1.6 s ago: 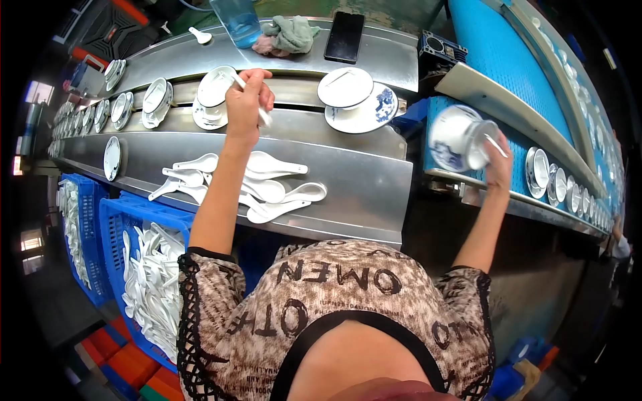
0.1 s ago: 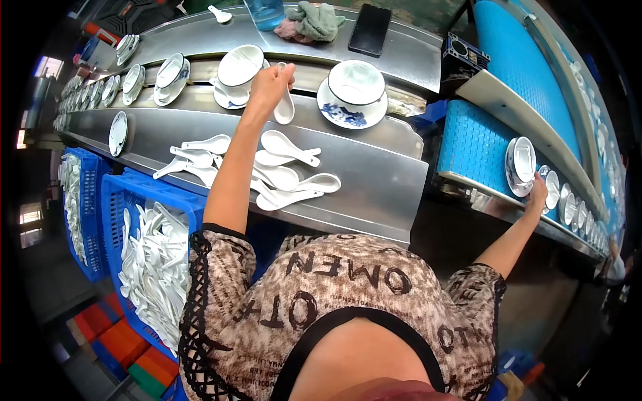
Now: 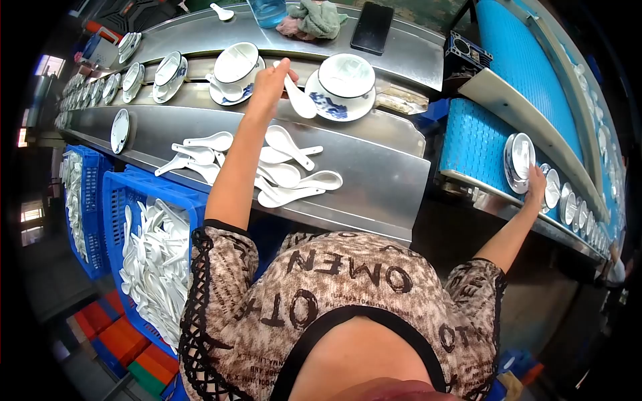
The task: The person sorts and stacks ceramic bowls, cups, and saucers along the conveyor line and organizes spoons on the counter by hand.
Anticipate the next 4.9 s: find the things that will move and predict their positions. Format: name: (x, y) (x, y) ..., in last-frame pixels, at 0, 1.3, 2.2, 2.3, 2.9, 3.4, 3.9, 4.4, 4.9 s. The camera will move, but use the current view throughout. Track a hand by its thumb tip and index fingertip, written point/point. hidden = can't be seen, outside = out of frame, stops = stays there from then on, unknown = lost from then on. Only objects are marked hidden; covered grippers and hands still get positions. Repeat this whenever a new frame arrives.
white bowl on blue-patterned saucer: (520, 162) (167, 71) stops
white bowl on blue-patterned saucer: (550, 187) (526, 177) (375, 104) stops
white bowl on blue-patterned saucer: hidden hidden (549, 189) (549, 189) (540, 180) (513, 161) (365, 102) (341, 90) (341, 90)
white bowl on blue-patterned saucer: hidden hidden hidden hidden hidden (554, 194) (554, 194) (543, 187) (504, 158)
white ceramic spoon: (287, 145) (300, 148) (295, 106) (288, 102) (247, 109) (243, 80) (275, 92) stops
white ceramic spoon: hidden hidden hidden hidden (286, 155) (286, 155) (286, 155) (321, 155) (301, 120)
white ceramic spoon: (320, 180) (320, 180) (320, 180) (320, 180) (320, 180) (320, 180) (320, 180) (336, 172) (319, 161)
left hand: (290, 65)/(295, 80) (271, 163)/(290, 143) (274, 119)/(287, 107) (269, 116)/(282, 103) (245, 122)/(247, 111) (248, 92)/(248, 84) (271, 130)/(255, 121) (320, 186)/(330, 149) (291, 140)/(290, 130)
right hand: (529, 168)/(532, 163) (539, 182)/(541, 178) (432, 99)/(429, 92) (462, 111)/(460, 103) (545, 194)/(548, 190) (525, 176)/(532, 165) (404, 103)/(403, 86) (554, 199)/(559, 198) (519, 167)/(527, 154)

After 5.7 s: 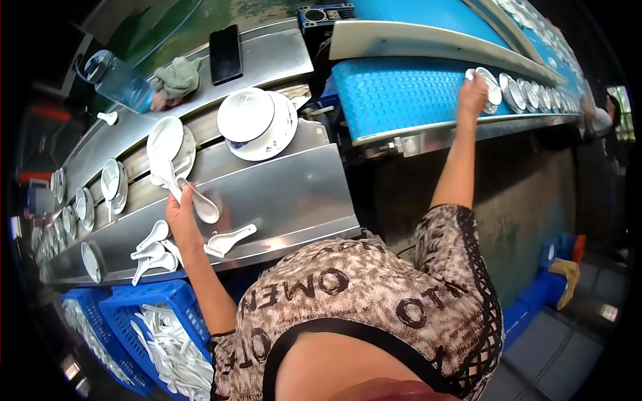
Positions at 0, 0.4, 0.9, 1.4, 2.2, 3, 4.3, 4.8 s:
white bowl on blue-patterned saucer: (485, 90) (471, 88) (277, 124) (87, 222) stops
white bowl on blue-patterned saucer: hidden hidden (489, 91) (489, 91) (440, 94) (253, 139) (107, 210) (107, 210)
white bowl on blue-patterned saucer: hidden hidden hidden hidden hidden (482, 100) (388, 96) (203, 169)
white ceramic spoon: (167, 174) (177, 161) (125, 199) hidden hidden hidden hidden hidden
white ceramic spoon: (203, 206) (225, 175) (185, 185) hidden hidden hidden hidden hidden
white ceramic spoon: (229, 240) (229, 240) (229, 240) (232, 243) (212, 170) (213, 180) (211, 201) (174, 209)
left hand: (185, 186)/(189, 183) (191, 168)/(197, 166) (186, 206)/(181, 189) (217, 260)/(210, 228) (227, 188)/(214, 177) (218, 187)/(205, 177) (231, 208)/(223, 197) (237, 200)/(227, 180)
right hand: (471, 81)/(473, 73) (482, 95)/(484, 87) (346, 88)/(333, 69) (375, 65)/(373, 54) (468, 92)/(470, 89) (315, 100)/(310, 89) (424, 94)/(419, 78) (289, 106)/(278, 93)

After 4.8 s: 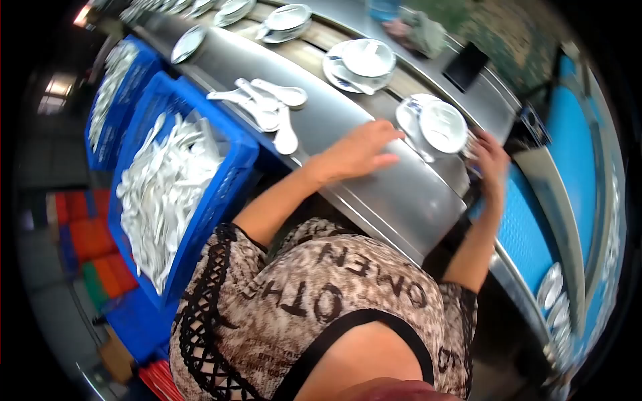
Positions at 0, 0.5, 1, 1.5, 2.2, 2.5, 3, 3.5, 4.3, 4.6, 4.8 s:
white bowl on blue-patterned saucer: (433, 125) (404, 77) stops
white bowl on blue-patterned saucer: (550, 287) (547, 285) (542, 261) (479, 148) (317, 26) stops
white bowl on blue-patterned saucer: hidden hidden hidden (559, 296) (559, 296) (554, 288) (538, 256) (468, 150) (331, 40) stops
white ceramic spoon: (282, 93) (282, 93) (324, 121) (353, 122) (370, 97) (370, 97) hidden hidden hidden hidden hidden
white ceramic spoon: (285, 132) (285, 132) (285, 132) (285, 132) (285, 132) (285, 132) (285, 132) (340, 167) (377, 130) (358, 135) (375, 158)
left hand: (392, 159)/(401, 138) (244, 112)/(274, 89) (294, 131)/(308, 110) (353, 114)/(352, 110) (276, 131)/(285, 115) (281, 119)/(286, 113) (309, 102)/(312, 94) (333, 168)/(326, 124) (366, 124)/(375, 97) (347, 137)/(356, 113) (358, 157)/(375, 143)
right hand: (477, 147)/(478, 130) (553, 296)/(552, 299) (543, 279)/(543, 276) (479, 153)/(478, 135) (542, 280)/(544, 284) (544, 274)/(547, 279) (538, 264)/(543, 260) (494, 157)/(501, 143) (472, 245)/(469, 230) (440, 248)/(438, 241) (430, 227)/(434, 221)

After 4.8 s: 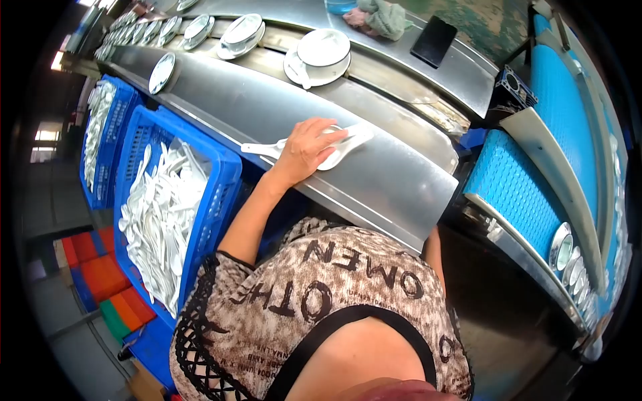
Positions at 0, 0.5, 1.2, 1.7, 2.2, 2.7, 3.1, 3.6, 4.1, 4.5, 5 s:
bowl and saucer with green cup: (562, 247) (562, 247) (548, 227) (406, 89) (374, 75) stops
white bowl on blue-patterned saucer: hidden hidden hidden (565, 246) (565, 246) hidden hidden hidden (547, 208) (534, 194) (413, 96)
white ceramic spoon: (346, 146) (345, 181) (345, 181) (341, 173) (325, 100) (350, 179) stops
left hand: (331, 149)/(344, 132) (271, 144)/(276, 137) (328, 173)/(328, 141) (321, 163)/(318, 146) (338, 106)/(330, 95) (287, 158)/(277, 124) (181, 145)/(166, 132) (229, 175)/(210, 150) (222, 173)/(213, 145) (226, 173)/(215, 143) (224, 167)/(212, 148)
right hand: (426, 208)/(429, 202) (418, 202)/(421, 197) (556, 239)/(555, 233) (440, 87)/(442, 72) (480, 183)/(473, 177) (413, 187)/(411, 178) (423, 187)/(421, 178) (520, 206)/(519, 198) (559, 224)/(562, 226) (548, 207)/(546, 203) (456, 97)/(458, 90)

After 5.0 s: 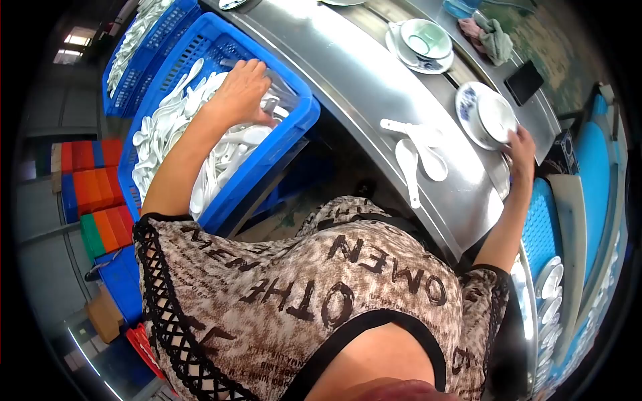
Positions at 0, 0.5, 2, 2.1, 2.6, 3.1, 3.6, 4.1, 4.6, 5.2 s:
white bowl on blue-patterned saucer: (487, 115) (384, 12) (384, 12) (384, 12) (384, 12) (384, 12) (384, 12) (384, 12) (384, 12) hidden
white bowl on blue-patterned saucer: (550, 277) (551, 270) outside stops
white bowl on blue-patterned saucer: hidden hidden (546, 284) (544, 283) (542, 262) (496, 126) outside stops
white bowl on blue-patterned saucer: hidden hidden hidden hidden hidden (564, 316) (564, 316) (546, 296) (537, 188) (451, 67)
white bowl on blue-patterned saucer: hidden hidden hidden hidden hidden hidden hidden hidden (560, 301) (555, 285)
bunch of white ceramic spoons: hidden (249, 99) (280, 14) (307, 23) (306, 12) (274, 18) (316, 14) (309, 27) (320, 26) (305, 48)
left hand: (269, 113)/(262, 90) (253, 109)/(251, 92) outside (321, 12)/(320, 14) (316, 1)/(310, 6) outside/(285, 5) (314, 20)/(307, 14) (334, 15)/(334, 14) (342, 10)/(343, 13) (308, 53)/(308, 47)
right hand: (511, 130)/(513, 124) (565, 267)/(565, 270) (574, 260)/(578, 259) (567, 272)/(569, 272) (543, 280)/(552, 268) (516, 158)/(521, 140) (562, 289)/(570, 287) (538, 309)/(545, 310) (538, 208)/(549, 193) (564, 287)/(570, 288)

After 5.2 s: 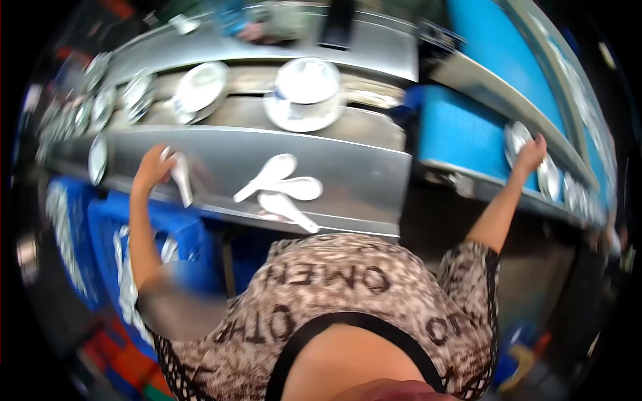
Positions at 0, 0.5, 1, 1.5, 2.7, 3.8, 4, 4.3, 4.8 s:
white bowl on blue-patterned saucer: (519, 146) (486, 128) (331, 98) (225, 82) (225, 82) (225, 82) (225, 82) (225, 82) hidden
white bowl on blue-patterned saucer: hidden (545, 170) (545, 170) (534, 170) (318, 85) stops
bunch of white ceramic spoons: (169, 157) (195, 130) (202, 115) hidden (278, 106) hidden hidden hidden hidden
left hand: (172, 160)/(171, 155) (210, 105)/(213, 103) (199, 114)/(200, 107) (189, 95)/(187, 105) (277, 101)/(275, 94) (474, 202)/(482, 189) (526, 213)/(533, 201) (535, 182)/(531, 165) (550, 181)/(542, 161)
right hand: (532, 137)/(537, 132) (507, 144)/(510, 127) (363, 87)/(361, 73) (545, 186)/(550, 183) (404, 219)/(401, 213) (426, 227)/(426, 217) (477, 244)/(478, 237) (512, 243)/(514, 238) (559, 223)/(561, 219)

